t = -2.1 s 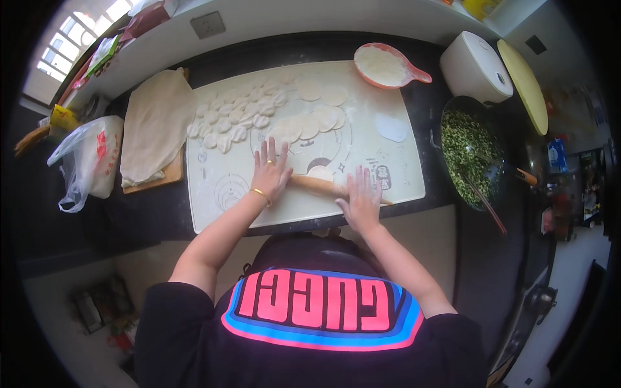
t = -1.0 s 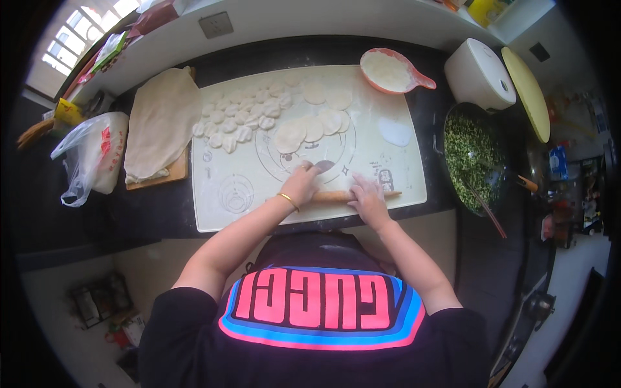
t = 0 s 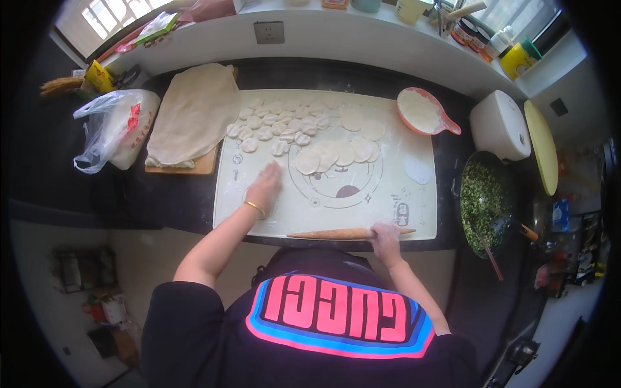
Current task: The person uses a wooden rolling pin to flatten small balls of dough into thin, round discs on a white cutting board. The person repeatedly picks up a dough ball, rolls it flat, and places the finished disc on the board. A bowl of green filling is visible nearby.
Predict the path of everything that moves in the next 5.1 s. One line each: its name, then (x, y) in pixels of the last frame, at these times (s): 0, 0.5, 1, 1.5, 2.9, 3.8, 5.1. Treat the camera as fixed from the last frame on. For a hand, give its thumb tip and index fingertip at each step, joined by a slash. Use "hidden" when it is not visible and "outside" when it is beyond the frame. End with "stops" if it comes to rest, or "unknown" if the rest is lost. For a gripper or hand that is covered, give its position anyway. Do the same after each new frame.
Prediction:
wooden rolling pin: (351, 234) (368, 209) (348, 211) (347, 213) (340, 218) (345, 220) (340, 199)
small round dough piece: (273, 169) (308, 200) (341, 201) stops
left hand: (279, 188)/(281, 169) (313, 217)/(314, 193) (309, 199)/(302, 173) (323, 209)/(320, 185) (310, 198)/(312, 171) (313, 210)/(309, 190) (303, 211)/(279, 192)
right hand: (370, 238)/(373, 228) (382, 221)/(387, 209) (374, 222)/(386, 193) (373, 224)/(378, 206) (358, 227)/(363, 218) (367, 234)/(371, 221) (354, 196)/(357, 170)

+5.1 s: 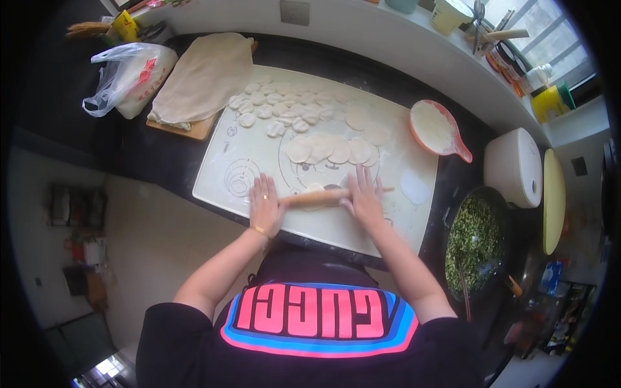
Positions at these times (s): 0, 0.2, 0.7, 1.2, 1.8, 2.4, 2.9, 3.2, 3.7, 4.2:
wooden rolling pin: (325, 197) (328, 191) (330, 206) (321, 217) (323, 203) (319, 214) (334, 237) (338, 233) (335, 234) (346, 233)
small round dough piece: (314, 191) (314, 191) (319, 193) (310, 196) (310, 196) (310, 196) (308, 204) (296, 167) (284, 145) (284, 145)
small round dough piece: (246, 120) (246, 120) (246, 120) (246, 120) (246, 120) (246, 120) (246, 120) (246, 120) (243, 117) (276, 158)
left hand: (285, 199)/(267, 174) (291, 192)/(272, 167) (316, 191)/(315, 176) (287, 195)/(282, 176) (291, 183)/(287, 155) (288, 187)/(290, 161) (307, 203)/(308, 187) (296, 174)/(299, 170) (266, 123)/(259, 118) (286, 163)/(288, 160)
right hand: (341, 198)/(351, 172) (347, 195)/(357, 172) (355, 217)/(359, 205) (349, 233)/(355, 220) (344, 217)/(355, 197) (339, 228)/(340, 217) (359, 242)/(357, 234) (364, 243)/(364, 236) (359, 243)/(358, 237) (371, 247)/(371, 240)

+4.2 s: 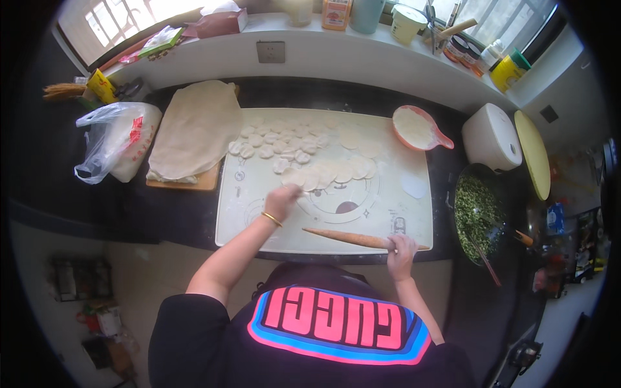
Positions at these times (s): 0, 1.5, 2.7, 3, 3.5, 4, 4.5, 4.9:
wooden rolling pin: (367, 241) (345, 222) (348, 227) (345, 220) (348, 238) (349, 220) (349, 209) (352, 234)
small round dough piece: (296, 191) (363, 213) (363, 213) (363, 213) (350, 221) (339, 224) (339, 224) (340, 218)
left hand: (297, 194)/(299, 191) (315, 215)/(304, 190) (317, 217)/(310, 193) (312, 211)/(300, 186) (341, 223)/(345, 204) (321, 204)/(313, 180) (321, 188)/(310, 165) (340, 219)/(343, 202)
right hand: (391, 245)/(391, 239) (358, 224)/(370, 196) (360, 236)/(371, 210) (355, 219)/(368, 195) (366, 244)/(366, 232) (365, 220)/(370, 203) (361, 207)/(373, 186) (366, 240)/(369, 228)

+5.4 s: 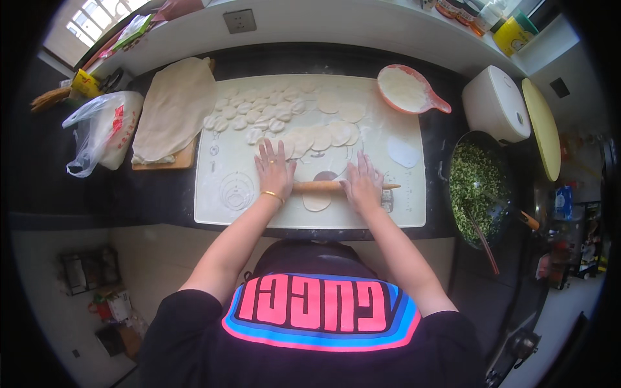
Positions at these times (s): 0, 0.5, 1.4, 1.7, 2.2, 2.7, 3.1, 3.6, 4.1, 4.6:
wooden rolling pin: (330, 186) (330, 187) (329, 208) (330, 207) (377, 173) (366, 183) (359, 184) (331, 183) (329, 189) (333, 202)
small round dough piece: (253, 137) (253, 137) (248, 135) (251, 139) (324, 191) (326, 193) (327, 194) (320, 196) (320, 196) (319, 190)
left hand: (294, 167)/(279, 143) (303, 166)/(296, 140) (254, 129)/(248, 130) (257, 138)/(248, 132) (327, 198)/(328, 175) (316, 224)/(332, 198) (330, 223)/(335, 195) (300, 183)/(283, 156) (294, 185)/(279, 161) (315, 192)/(313, 182)
right hand: (343, 182)/(350, 163) (344, 189)/(353, 169) (346, 219)/(349, 208) (346, 220)/(350, 207) (384, 202)/(395, 194) (383, 203)/(390, 191) (375, 200)/(381, 187) (343, 182)/(350, 156) (348, 190)/(357, 162) (354, 211)/(357, 196)

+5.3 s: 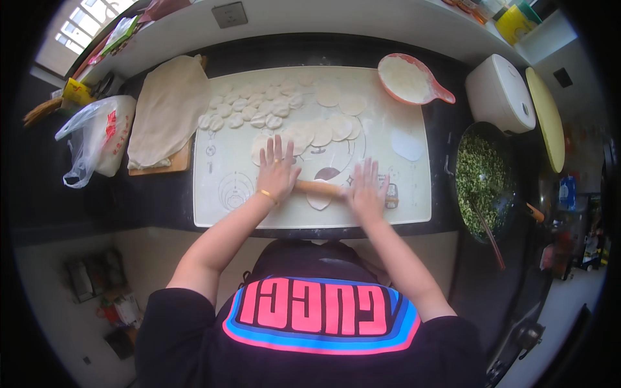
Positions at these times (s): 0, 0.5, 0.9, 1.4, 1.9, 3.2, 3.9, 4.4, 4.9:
wooden rolling pin: (328, 190) (335, 209) (329, 190) (327, 181) (326, 196) (327, 204) (329, 206) stops
small round dough piece: (318, 200) (317, 189) (312, 190) (312, 190) (312, 190) (312, 190) (302, 181) (260, 160) (260, 160)
small round dough piece: (235, 121) (235, 121) (235, 121) (235, 121) (235, 121) (235, 121) (235, 121) (229, 121) (293, 160)
left hand: (295, 172)/(289, 144) (313, 188)/(314, 178) (293, 166)/(287, 137) (292, 166)/(279, 138) (288, 176)/(283, 147) (294, 193)/(284, 170) (301, 175)/(301, 171) (243, 120)/(230, 116) (300, 163)/(292, 154)
right hand: (341, 191)/(359, 164) (351, 220)/(357, 209) (345, 194)/(358, 176) (352, 180)/(369, 155) (351, 214)/(368, 187) (359, 210)/(359, 200) stops

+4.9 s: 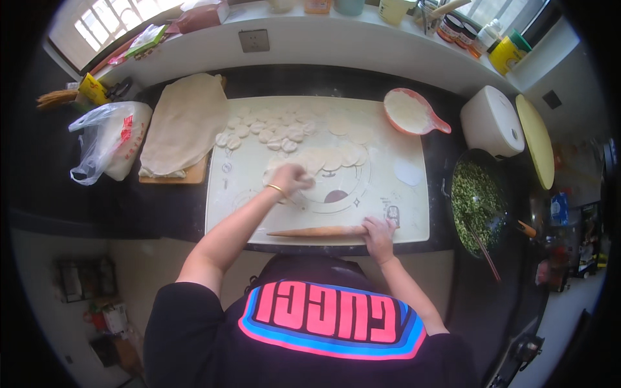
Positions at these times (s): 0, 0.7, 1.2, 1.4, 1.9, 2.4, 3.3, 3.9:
wooden rolling pin: (333, 231) (347, 233) (346, 221) (343, 206) (345, 205) (348, 225) (341, 232) (346, 218)
small round dough piece: (307, 181) (337, 206) (344, 212) (344, 212) (344, 212) (338, 208) (333, 219) (333, 219)
left hand: (310, 186)/(302, 178) (340, 222)/(341, 198) (324, 227)/(318, 199) (323, 187)/(314, 161) (321, 184)/(314, 158) (333, 213)/(335, 203) (303, 235)/(306, 206) (315, 203)/(317, 174)
right hand: (365, 233)/(365, 223) (372, 235)/(372, 226) (371, 227)/(374, 214) (368, 208)/(378, 189) (364, 207)/(378, 183) (370, 234)/(371, 223) (355, 254)/(367, 226) (362, 226)/(382, 204)

